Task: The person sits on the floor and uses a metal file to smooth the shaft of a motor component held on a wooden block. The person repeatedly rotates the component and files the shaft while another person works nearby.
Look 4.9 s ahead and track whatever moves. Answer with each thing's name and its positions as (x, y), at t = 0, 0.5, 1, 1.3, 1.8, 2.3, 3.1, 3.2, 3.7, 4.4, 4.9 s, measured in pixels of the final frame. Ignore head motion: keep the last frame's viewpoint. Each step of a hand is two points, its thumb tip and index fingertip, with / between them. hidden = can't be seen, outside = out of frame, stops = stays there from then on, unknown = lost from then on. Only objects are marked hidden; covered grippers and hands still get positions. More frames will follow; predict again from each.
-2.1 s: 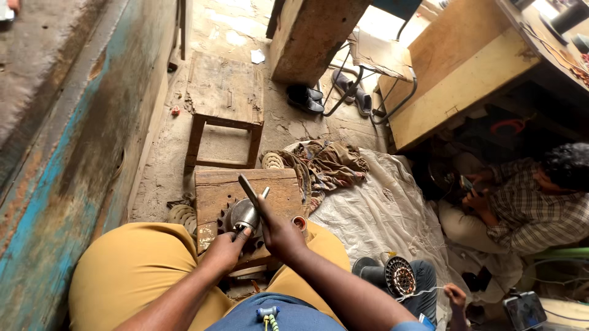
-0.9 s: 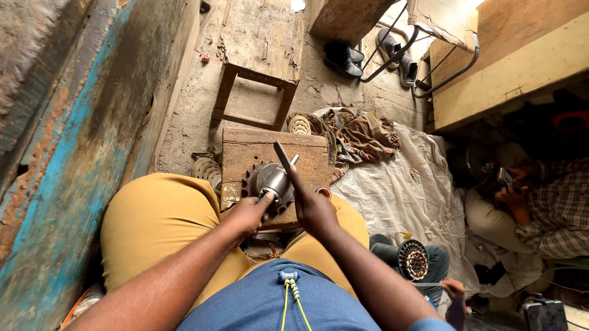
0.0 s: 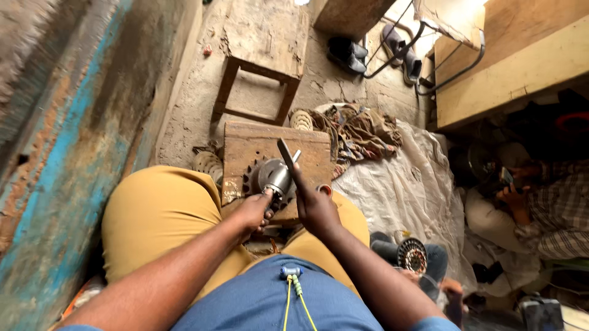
flat metal file: (292, 166) (279, 185) (286, 185) (289, 170) (285, 185) (289, 165) (303, 191) (295, 192) (292, 173) stops
right hand: (301, 202)/(298, 172) (293, 204)/(285, 172) (298, 212)/(295, 179) (299, 199)/(293, 170) (297, 209)/(293, 178) (301, 206)/(296, 175) (310, 221)/(314, 192) (305, 221)/(306, 189) (305, 209)/(299, 179) (297, 204)/(298, 178) (294, 192)/(294, 162)

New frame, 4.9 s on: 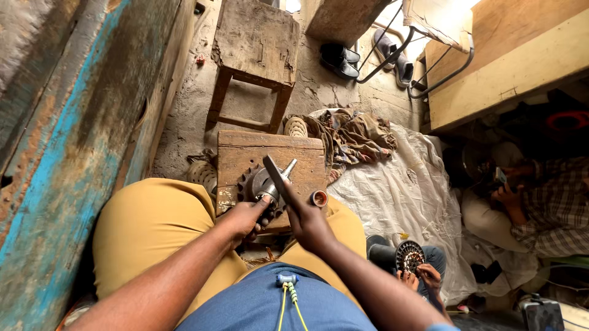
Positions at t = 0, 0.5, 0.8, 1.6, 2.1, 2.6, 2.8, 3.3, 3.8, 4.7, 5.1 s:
flat metal file: (280, 182) (279, 191) (274, 187) (276, 187) (301, 185) (280, 172) (280, 191) (277, 184) (279, 168) (269, 170) (282, 184)
left hand: (267, 197)/(267, 220) (268, 198)/(262, 219) (269, 195)/(260, 210) (267, 198)/(263, 217) (271, 206)/(259, 212) (260, 197)/(264, 214) stops
right hand: (284, 198)/(282, 168) (290, 210)/(284, 179) (288, 204)/(280, 173) (290, 214)/(285, 184) (310, 215)/(312, 187) (295, 206)/(289, 175) (293, 213)/(285, 181) (292, 211)/(282, 180) (292, 205)/(287, 177) (283, 201)/(274, 171) (292, 211)/(290, 180)

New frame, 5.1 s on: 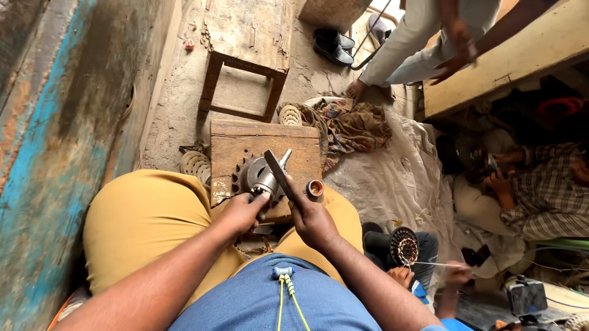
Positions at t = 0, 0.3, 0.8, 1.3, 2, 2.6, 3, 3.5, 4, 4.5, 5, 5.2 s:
flat metal file: (282, 177) (280, 184) (276, 187) (274, 185) (269, 159) (272, 177) (283, 167) (294, 195) (306, 201) (291, 202) (284, 197) (285, 197)
right hand: (291, 205)/(290, 174) (294, 215)/(287, 182) (289, 211)/(283, 180) (288, 209)/(278, 177) (284, 194)/(275, 164) (286, 200)/(275, 170) (295, 195)/(287, 164) (305, 225)/(305, 195) (311, 229)/(314, 200) (303, 231)/(298, 199) (302, 224)/(289, 190) (309, 240)/(296, 205)

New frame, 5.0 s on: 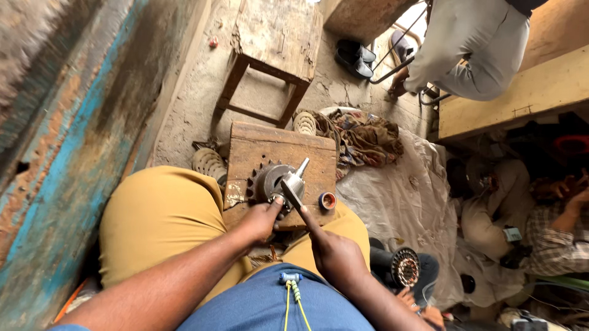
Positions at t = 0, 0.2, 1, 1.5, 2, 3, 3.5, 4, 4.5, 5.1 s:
flat metal file: (298, 204) (299, 205) (294, 172) (295, 169) (294, 169) (294, 173) (292, 185) (312, 196) (304, 169) (298, 177)
right hand: (313, 233)/(304, 198) (320, 250)/(310, 214) (307, 210)/(301, 178) (309, 209)/(302, 175) (305, 203)/(296, 170) (306, 204)/(298, 173) (302, 210)/(299, 180) (321, 227)/(323, 196) (312, 200)/(307, 171) (311, 214)/(305, 181)

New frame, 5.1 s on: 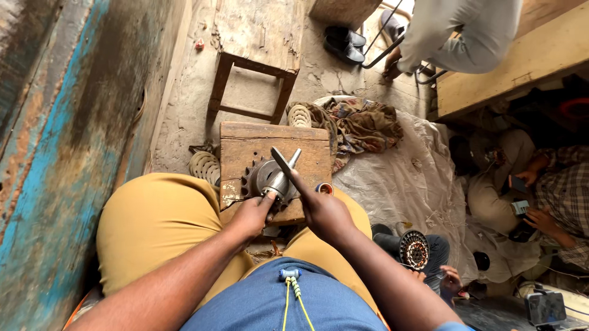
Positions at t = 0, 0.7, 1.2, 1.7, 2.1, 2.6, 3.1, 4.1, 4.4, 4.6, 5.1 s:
flat metal file: (289, 172) (286, 167) (280, 181) (286, 163) (286, 167) (288, 162) (291, 169) (295, 189) (294, 168) (305, 191) (315, 195)
right hand: (306, 207)/(297, 176) (301, 202)/(291, 172) (290, 195)/(283, 165) (298, 202)/(299, 175) (300, 199)/(299, 175) (301, 199)/(302, 174) (305, 206)/(306, 182) (303, 213)/(304, 185) (301, 191)/(303, 163) (313, 214)/(314, 186) (320, 220)/(323, 194)

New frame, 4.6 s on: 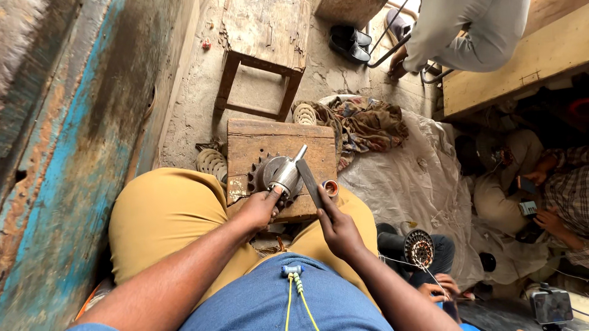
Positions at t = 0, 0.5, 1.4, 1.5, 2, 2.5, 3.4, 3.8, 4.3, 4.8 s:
flat metal file: (311, 187) (321, 191) (311, 191) (306, 191) (293, 171) (282, 164) (288, 168) (291, 179) (289, 175) (287, 164)
right hand: (318, 209)/(320, 182) (325, 216)/(329, 191) (320, 218)/(321, 192) (317, 222)/(317, 196) (304, 189)/(302, 165) (299, 194)/(297, 172) (305, 195)/(301, 173) (301, 195)/(299, 168) (304, 206)/(302, 181) (303, 192)/(300, 169)

